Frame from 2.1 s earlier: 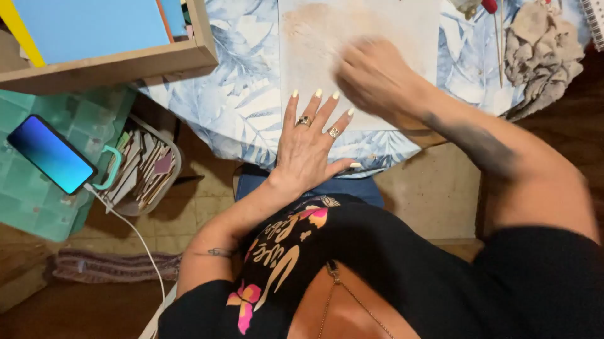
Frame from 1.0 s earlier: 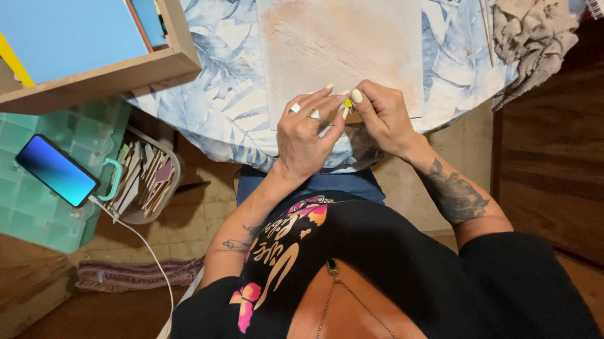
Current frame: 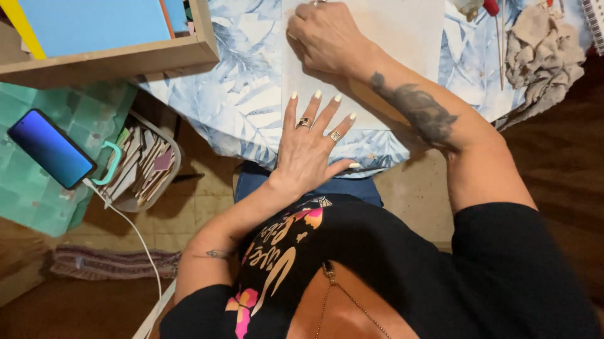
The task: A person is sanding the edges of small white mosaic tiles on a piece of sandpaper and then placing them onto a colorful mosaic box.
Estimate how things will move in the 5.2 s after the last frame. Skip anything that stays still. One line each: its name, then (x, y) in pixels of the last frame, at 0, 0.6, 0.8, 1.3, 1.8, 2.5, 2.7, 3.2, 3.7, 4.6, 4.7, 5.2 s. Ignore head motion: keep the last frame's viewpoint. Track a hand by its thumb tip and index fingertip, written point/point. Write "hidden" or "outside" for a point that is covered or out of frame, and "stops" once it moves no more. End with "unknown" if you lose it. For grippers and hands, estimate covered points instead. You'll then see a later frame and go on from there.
small yellow-green mosaic tile: hidden hidden hidden (378, 108) (367, 110) hidden hidden hidden hidden (354, 80) (354, 77) (357, 85)
left hand: (353, 163)/(352, 117) (353, 167)/(353, 115) (351, 167)/(350, 117) (358, 131)/(357, 104) (358, 120)/(369, 101) (365, 147)/(358, 115) (357, 165)/(353, 118) (353, 167)/(352, 118) (353, 167)/(352, 118) (344, 91)/(352, 70) (343, 88)/(351, 70) (351, 80)/(359, 77)
right hand: (293, 34)/(307, 40) (323, 56)/(334, 69) (308, 51)/(319, 51) (387, 106)/(381, 118) (374, 103)/(370, 119) (381, 116)/(391, 117) (383, 115)/(393, 114) (365, 96)/(374, 99) (295, 39)/(314, 45) (362, 73)/(356, 99) (363, 70)/(357, 96) (365, 75)/(359, 98)

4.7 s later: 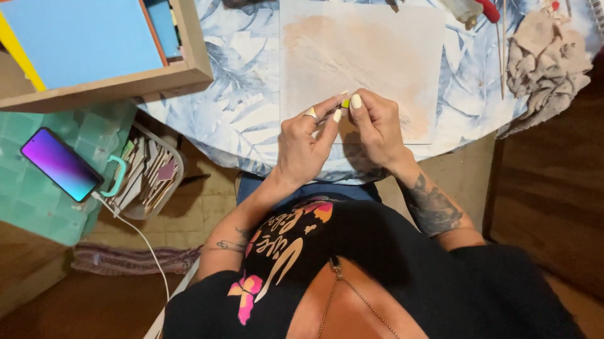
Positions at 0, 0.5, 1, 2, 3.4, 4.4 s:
small yellow-green mosaic tile: (345, 104) (347, 113) (347, 116) (314, 46) hidden hidden
left hand: (334, 116)/(342, 97) (340, 110)/(350, 105) (334, 125)/(345, 104) (309, 51)/(326, 44) (329, 74)/(328, 50) (322, 120)/(302, 75)
right hand: (354, 97)/(350, 121) (354, 105)/(350, 125) (358, 109)/(352, 131) (316, 36)/(320, 39) unknown

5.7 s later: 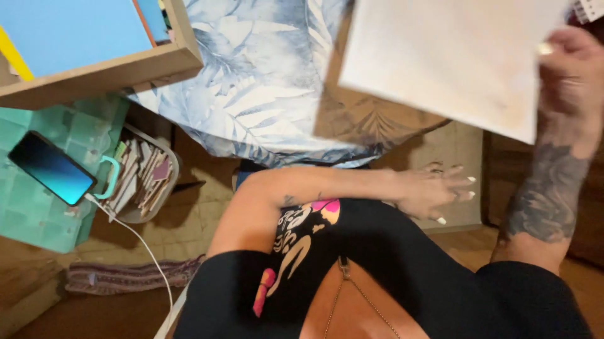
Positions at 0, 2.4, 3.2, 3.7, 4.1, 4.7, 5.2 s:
sheet of sandpaper: (451, 47) (332, 64) stops
small yellow-green mosaic tile: hidden hidden hidden hidden (317, 47) (328, 65) hidden
left hand: (451, 221)/(478, 194) (257, 47)/(258, 27) (261, 44)/(258, 16) (302, 15)/(299, 30) (305, 39)/(304, 65) (339, 121)/(333, 112) (348, 158)/(346, 118)

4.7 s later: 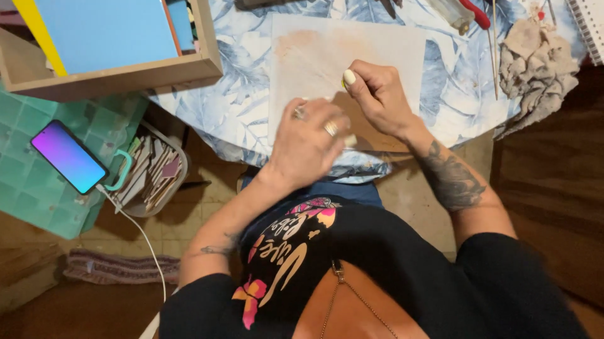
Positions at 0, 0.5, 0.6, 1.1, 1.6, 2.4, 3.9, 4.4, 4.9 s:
sheet of sandpaper: (346, 83) (346, 83) (346, 83) (346, 83) (346, 83) (346, 83) hidden (411, 87) (328, 77)
small yellow-green mosaic tile: (344, 85) hidden hidden hidden hidden hidden hidden (485, 98) hidden
left hand: (350, 138)/(345, 130) (355, 174)/(357, 136) (353, 174)/(357, 136) (351, 175)/(358, 135) (358, 122)/(349, 75) (343, 167)/(339, 103) (337, 110)/(323, 70) (303, 117)/(292, 91) (305, 123)/(299, 102)
right hand: (348, 75)/(358, 96) (352, 100)/(361, 104) (313, 67)/(323, 69) (391, 122)/(400, 125) (396, 92)/(404, 117) (432, 86)/(428, 102) unknown

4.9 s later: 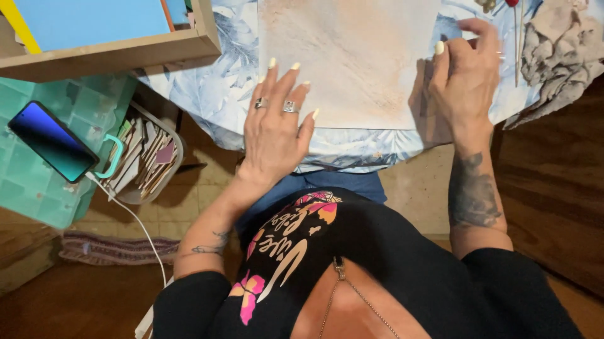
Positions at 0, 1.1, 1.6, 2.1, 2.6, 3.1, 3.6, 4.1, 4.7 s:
small yellow-green mosaic tile: hidden (344, 92) (358, 92) (362, 84) (358, 87) hidden hidden hidden hidden
left hand: (313, 112)/(307, 87) (338, 102)/(342, 90) (351, 100)/(353, 93) (358, 91)/(358, 88) (354, 94)/(351, 92) (354, 138)/(357, 111) (359, 158)/(355, 112) (359, 159)/(356, 109) (369, 163)/(365, 108)

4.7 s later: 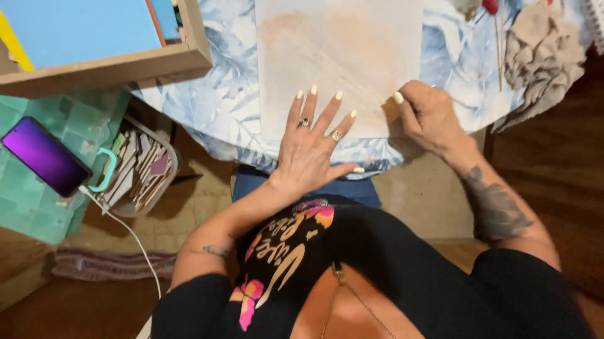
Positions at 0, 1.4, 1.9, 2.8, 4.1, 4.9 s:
left hand: (360, 168)/(354, 114) (367, 110)/(371, 97) (378, 143)/(378, 110) (372, 162)/(373, 114) (371, 111)/(374, 94) (376, 146)/(374, 111)
right hand: (400, 100)/(403, 106) (384, 87)/(382, 113) (392, 112)/(402, 116) (412, 113)/(420, 128) (381, 99)/(373, 123) (397, 118)/(408, 123)

